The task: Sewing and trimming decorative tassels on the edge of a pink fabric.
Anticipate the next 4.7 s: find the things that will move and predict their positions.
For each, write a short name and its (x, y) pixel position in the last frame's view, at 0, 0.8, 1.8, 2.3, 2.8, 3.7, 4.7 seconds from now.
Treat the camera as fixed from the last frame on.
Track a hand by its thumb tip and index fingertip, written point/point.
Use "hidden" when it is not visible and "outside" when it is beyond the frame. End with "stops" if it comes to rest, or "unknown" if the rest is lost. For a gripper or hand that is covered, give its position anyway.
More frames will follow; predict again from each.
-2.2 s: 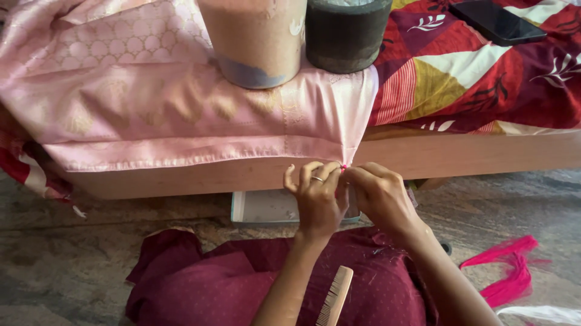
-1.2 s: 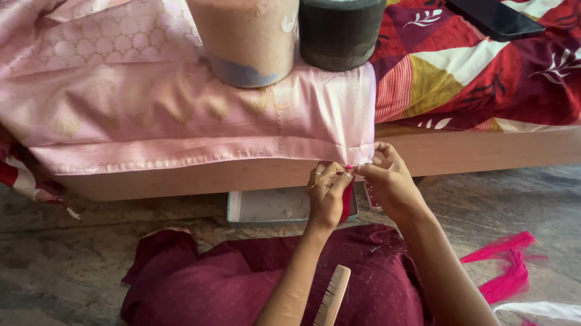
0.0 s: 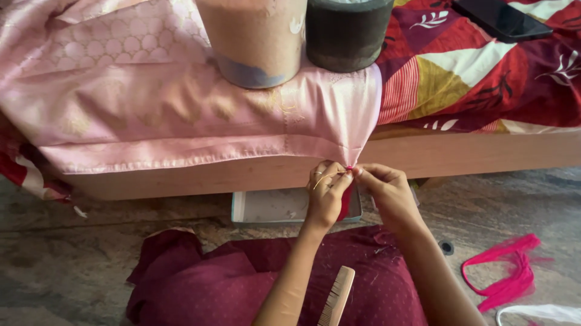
left hand: (349, 174)/(348, 177) (347, 168)/(348, 164) (352, 171)/(350, 169) (343, 165)/(339, 167) (359, 173)/(358, 168) (348, 163)/(346, 164) (355, 157)/(363, 173)
right hand: (358, 170)/(351, 171) (366, 171)/(362, 169) (359, 176)/(361, 165) (364, 177)/(364, 173) (371, 171)/(368, 166) (358, 167)/(361, 160) (376, 156)/(373, 155)

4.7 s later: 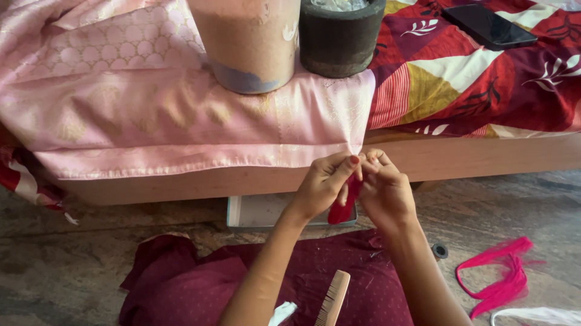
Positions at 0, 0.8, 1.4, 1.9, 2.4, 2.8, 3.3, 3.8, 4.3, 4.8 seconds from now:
pink thread bundle with needle: (344, 201) (341, 202) (341, 183) (341, 190) (337, 184) (340, 196) (337, 200) (337, 184) (342, 202) (335, 197)
black-handled scissors: hidden hidden hidden hidden (450, 325) (400, 249) (399, 245) (407, 251) (429, 227) (430, 197)
pink satin fabric: (186, 110) (189, 112) (183, 107) (196, 107) (198, 104) (196, 106) (192, 109) (189, 109) (191, 105) (190, 101)
left hand: (351, 160)/(360, 176) (345, 167)/(351, 181) (347, 182)/(338, 177) (338, 169)/(333, 178) (333, 171)/(334, 174) (332, 175)/(335, 177) (332, 176)/(336, 178) (341, 167)/(340, 162) (345, 167)/(352, 173) (338, 174)/(349, 179)
right hand: (372, 159)/(369, 157) (364, 168)/(362, 171) (350, 227)/(352, 224) unknown

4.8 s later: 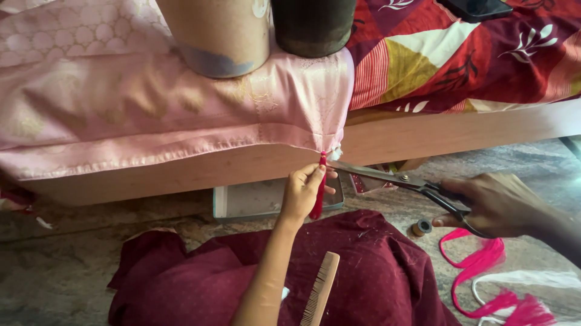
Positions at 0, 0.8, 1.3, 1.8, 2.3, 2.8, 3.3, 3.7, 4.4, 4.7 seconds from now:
pink thread bundle with needle: (320, 190) (318, 194) (320, 193) (323, 199) (305, 215) (308, 222) (355, 264) stops
black-handled scissors: (413, 185) (400, 176) (402, 179) (402, 185) hidden hidden hidden hidden hidden hidden
small pink tassel: hidden hidden hidden (321, 151) (321, 151) (321, 151) (321, 151) (328, 157) (330, 153) (333, 156)
left hand: (323, 167)/(333, 170) (322, 168)/(331, 173) (323, 167)/(331, 170) (319, 170)/(326, 174) (302, 190)/(311, 187) (284, 194)/(293, 192) (273, 193)/(261, 199) (323, 154)/(327, 158) (299, 151)/(326, 144) (297, 150)/(328, 148)
right hand: (433, 223)/(445, 198) (418, 209)/(433, 187) (419, 216)/(434, 194) (416, 222)/(430, 202) outside/(380, 320) (340, 250)/(341, 249) (393, 279)/(392, 257) (359, 155)/(354, 143) (354, 168)/(358, 157) (364, 146)/(354, 144)

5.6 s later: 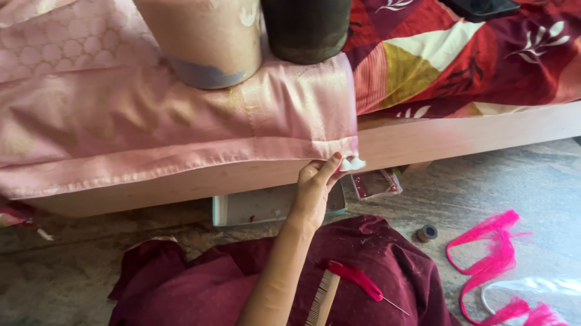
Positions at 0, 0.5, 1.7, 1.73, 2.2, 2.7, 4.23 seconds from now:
black-handled scissors: hidden hidden (440, 190) (439, 190) (440, 183) (444, 186) (427, 179)
small pink tassel: (338, 166) (342, 162) hidden hidden hidden hidden (324, 159)
pink satin fabric: (157, 112) (167, 107) (166, 106) (165, 105) (165, 103) (168, 103) (163, 103)
left hand: (334, 156)/(343, 161) (343, 155)/(347, 153) (334, 156)/(337, 157) (334, 156)/(337, 157) (333, 153)/(336, 155) (334, 154)/(336, 155) (325, 161)/(325, 158)

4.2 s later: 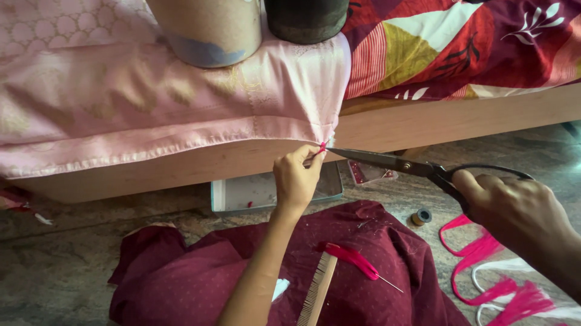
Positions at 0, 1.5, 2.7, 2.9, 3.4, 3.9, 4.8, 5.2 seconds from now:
pink thread bundle with needle: (352, 259) (352, 259) (352, 259) (356, 269) (353, 271) (353, 272) (349, 290) (383, 264)
small pink tassel: (322, 148) (331, 152) (258, 185) (258, 186) stops
pink satin fabric: (157, 91) (167, 95) (162, 104) (162, 104) (157, 98) (146, 100) (162, 94) (162, 94)
left hand: (322, 152)/(322, 149) (319, 156)/(325, 153) (268, 195)/(264, 199) (294, 182)/(292, 183) (338, 171)/(340, 155) (331, 155)/(339, 155) (315, 194)/(318, 191) (328, 241)/(332, 225)

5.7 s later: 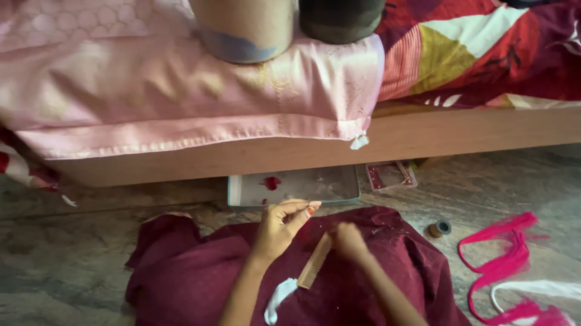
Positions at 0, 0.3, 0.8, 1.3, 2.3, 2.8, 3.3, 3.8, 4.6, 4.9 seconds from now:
pink thread bundle with needle: (315, 222) (312, 216) (412, 234) (391, 284) (370, 282) (367, 280) (368, 268) (348, 196) (351, 184) (340, 194)
beige comb: (315, 260) (322, 260) (445, 283) (426, 272) (419, 278) (431, 274) (329, 315) hidden hidden hidden
left hand: (310, 211)/(317, 205) (314, 201)/(321, 194) (410, 220)/(417, 219) (359, 291)/(366, 293) (328, 288)/(336, 286) (328, 290)/(337, 286) (344, 247)/(350, 243) (353, 174)/(349, 165) (345, 149)/(352, 151) (348, 151)/(354, 156)
right hand: (329, 235)/(327, 230) (315, 258)/(325, 245) (440, 285)/(449, 272) (427, 289)/(427, 276) (428, 304)/(428, 290) (431, 301)/(432, 288) (368, 248)/(365, 239) (367, 181)/(359, 180) (355, 164)/(351, 156) (356, 166)/(357, 154)

